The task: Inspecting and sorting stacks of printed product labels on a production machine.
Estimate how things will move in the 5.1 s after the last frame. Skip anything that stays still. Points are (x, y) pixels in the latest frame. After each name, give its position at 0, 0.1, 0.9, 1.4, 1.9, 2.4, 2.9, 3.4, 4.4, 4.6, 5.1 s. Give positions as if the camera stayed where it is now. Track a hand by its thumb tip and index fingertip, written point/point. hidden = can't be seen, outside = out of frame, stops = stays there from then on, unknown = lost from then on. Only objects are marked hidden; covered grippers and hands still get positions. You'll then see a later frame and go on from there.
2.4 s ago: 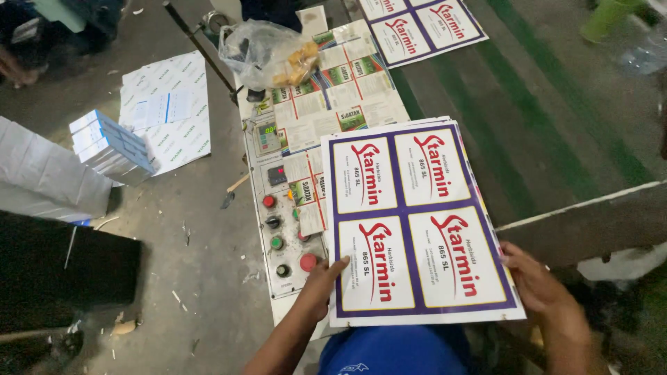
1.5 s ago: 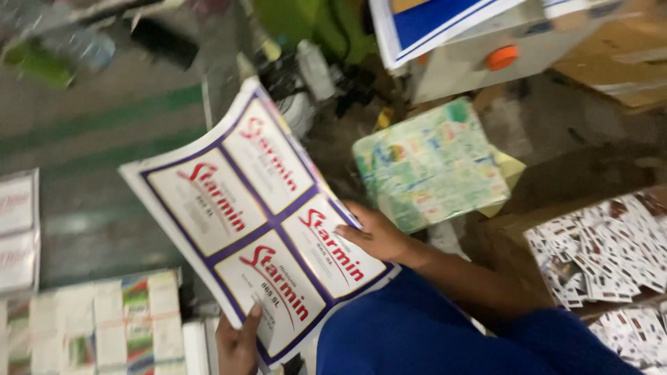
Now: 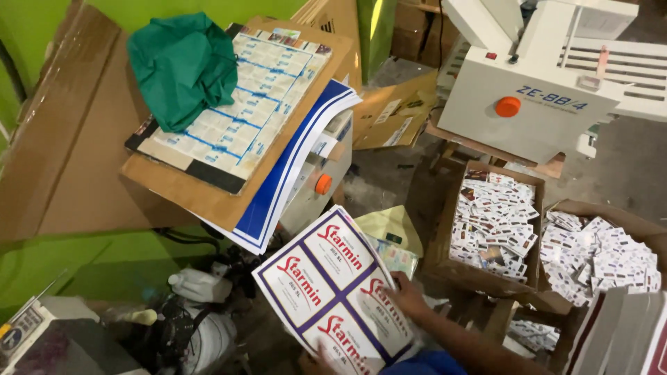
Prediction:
stack of Starmin label sheets: (339, 297) (341, 298) (347, 286) (347, 264) (358, 288) (318, 284) (336, 290) (337, 281) (335, 286) (331, 284) (349, 295)
left hand: (296, 362)/(294, 355) (290, 343)/(294, 336) (302, 309)/(303, 311) (304, 359)/(285, 349) (313, 349)/(300, 337) (298, 335)/(288, 332) (304, 355)/(290, 346) (296, 355)/(277, 347) (305, 354)/(297, 348) (308, 360)/(300, 352) (314, 370)/(300, 368)
right hand: (382, 287)/(388, 275) (382, 270)/(379, 271) (363, 252)/(367, 259) (419, 253)/(414, 249) (417, 251)/(416, 247) (370, 251)/(367, 236) (384, 262)/(379, 240) (388, 262)/(385, 247) (386, 262)/(383, 250) (384, 265)/(383, 259) (387, 277)/(376, 257)

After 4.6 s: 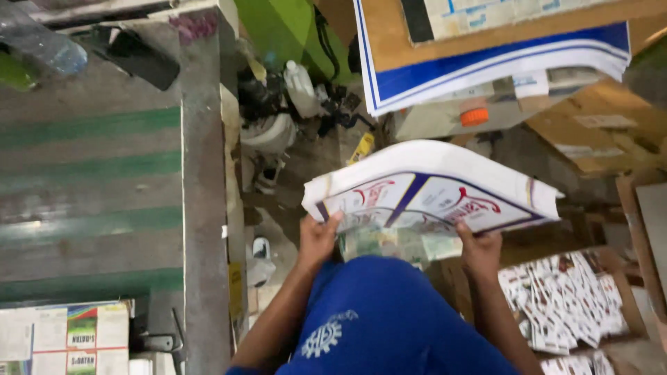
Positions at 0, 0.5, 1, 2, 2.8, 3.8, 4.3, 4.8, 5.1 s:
stack of Starmin label sheets: (422, 196) (425, 217) (303, 239) outside outside outside stops
left hand: (340, 220)/(339, 209) (336, 229)/(329, 218) (273, 247)/(265, 228) outside outside outside outside outside outside
right hand: (460, 228)/(465, 223) (450, 237)/(459, 215) (390, 217)/(391, 182) outside outside (65, 291)/(60, 291) (102, 245)/(104, 244) (99, 186)/(99, 186) (89, 188)/(88, 189)

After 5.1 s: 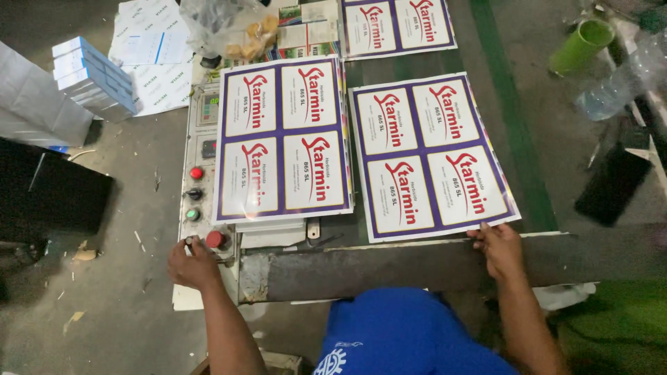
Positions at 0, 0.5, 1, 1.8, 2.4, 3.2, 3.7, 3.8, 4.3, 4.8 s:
Starmin label sheet: (425, 153) (427, 143) (424, 123) (414, 54) stops
Starmin label sheet: hidden hidden hidden (291, 160) (336, 181) (438, 177) (443, 177) (443, 175) (405, 54) (405, 54)
Starmin label sheet: hidden hidden hidden hidden hidden (283, 161) (299, 159) (300, 159) (303, 170) (325, 180)
left hand: (196, 240)/(183, 242) (195, 241)/(185, 245) (210, 232)/(181, 234) (315, 220)/(312, 215) (355, 220)/(353, 220) (303, 204)/(312, 197) (319, 221)/(317, 212) (319, 221)/(317, 211) (334, 231)/(333, 224) (341, 240)/(333, 227)
right hand: (484, 224)/(479, 220) (462, 214)/(456, 214) (456, 188)/(450, 186) (421, 226)/(415, 219) (393, 223)/(389, 219) (483, 250)/(480, 245) (475, 256)/(471, 251) (470, 251)/(467, 247) (454, 249)/(449, 249) (400, 238)/(396, 236)

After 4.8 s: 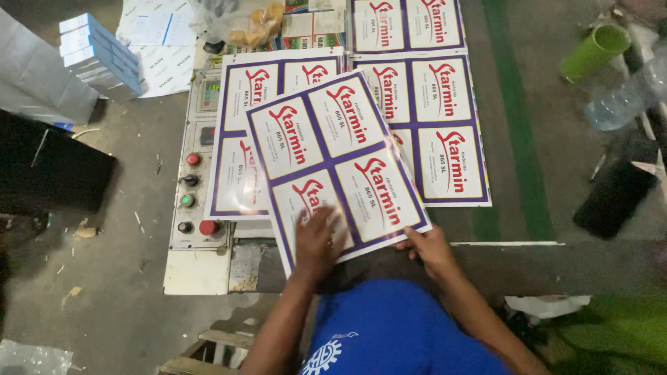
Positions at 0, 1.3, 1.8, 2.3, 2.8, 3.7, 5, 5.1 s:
Starmin label sheet: (330, 167) (421, 166) (422, 163) (423, 162) (424, 144) (428, 20) stops
Starmin label sheet: hidden hidden hidden hidden (294, 137) (313, 153) (438, 155) (439, 147)
left hand: (344, 229)/(336, 215) (189, 223)/(178, 228) (188, 223)/(175, 226) (319, 220)/(306, 195) (309, 215)/(308, 213) (351, 231)/(352, 218) (309, 209)/(306, 207) (307, 210)/(305, 207)
right hand: (405, 230)/(401, 227) (491, 250)/(488, 244) (492, 247)/(489, 241) (488, 246)/(485, 239) (475, 216)/(473, 213) (388, 238)/(382, 222) (472, 232)/(473, 226) (471, 219)/(470, 215)

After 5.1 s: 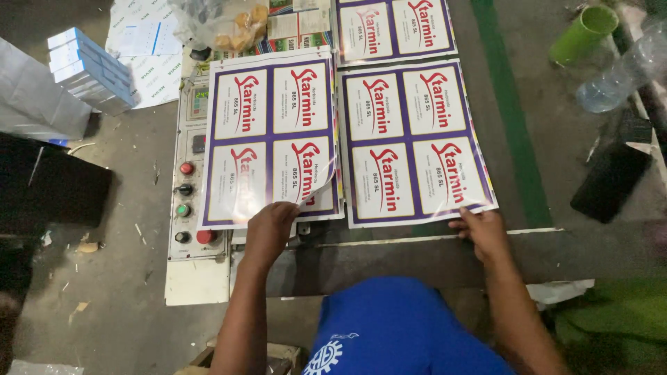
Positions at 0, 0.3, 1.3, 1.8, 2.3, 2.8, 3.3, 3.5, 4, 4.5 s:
Starmin label sheet: (409, 141) (365, 51) (365, 51) (365, 51) (365, 51) (365, 51) (365, 51) (365, 51) hidden hidden
Starmin label sheet: (270, 140) (277, 138) (363, 170) (405, 183) (396, 154) (376, 66) stops
Starmin label sheet: hidden hidden hidden (248, 144) (253, 161) (262, 195) (306, 210) (392, 189) (415, 184) (413, 159)
Starmin label sheet: hidden hidden hidden hidden hidden hidden hidden hidden (262, 133) (274, 146)
left hand: (295, 212)/(294, 209) (275, 198)/(270, 197) (318, 217)/(315, 205) (284, 221)/(283, 218) (273, 209)/(266, 210) (352, 239)/(356, 225) (351, 231)/(350, 221) (329, 228)/(314, 198) (281, 202)/(277, 200) (274, 201)/(269, 198)
right hand: (461, 210)/(461, 206) (463, 202)/(461, 199) (459, 234)/(457, 229) (486, 252)/(487, 245) (461, 217)/(458, 215) (406, 238)/(401, 222) (448, 240)/(443, 232) (481, 252)/(479, 236) (491, 261)/(489, 253) (466, 223)/(462, 217)

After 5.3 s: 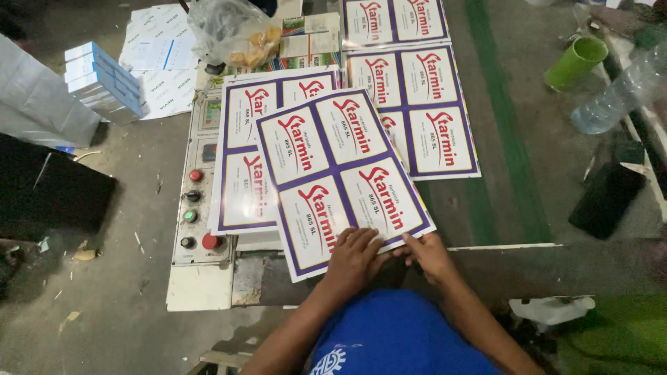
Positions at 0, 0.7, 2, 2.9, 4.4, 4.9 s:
Starmin label sheet: (337, 173) (429, 180) outside stops
Starmin label sheet: hidden (285, 136) (327, 170) (432, 183) (403, 121) (403, 121)
Starmin label sheet: hidden hidden hidden (283, 133) (345, 167) hidden
left hand: (385, 254)/(381, 240) (303, 222)/(300, 211) (364, 250)/(365, 238) (302, 220)/(301, 207) (389, 261)/(388, 247) (337, 212)/(323, 186)
right hand: (404, 236)/(399, 235) (491, 263)/(487, 258) (403, 250)/(397, 236) (491, 265)/(488, 261) (417, 241)/(411, 239) unknown

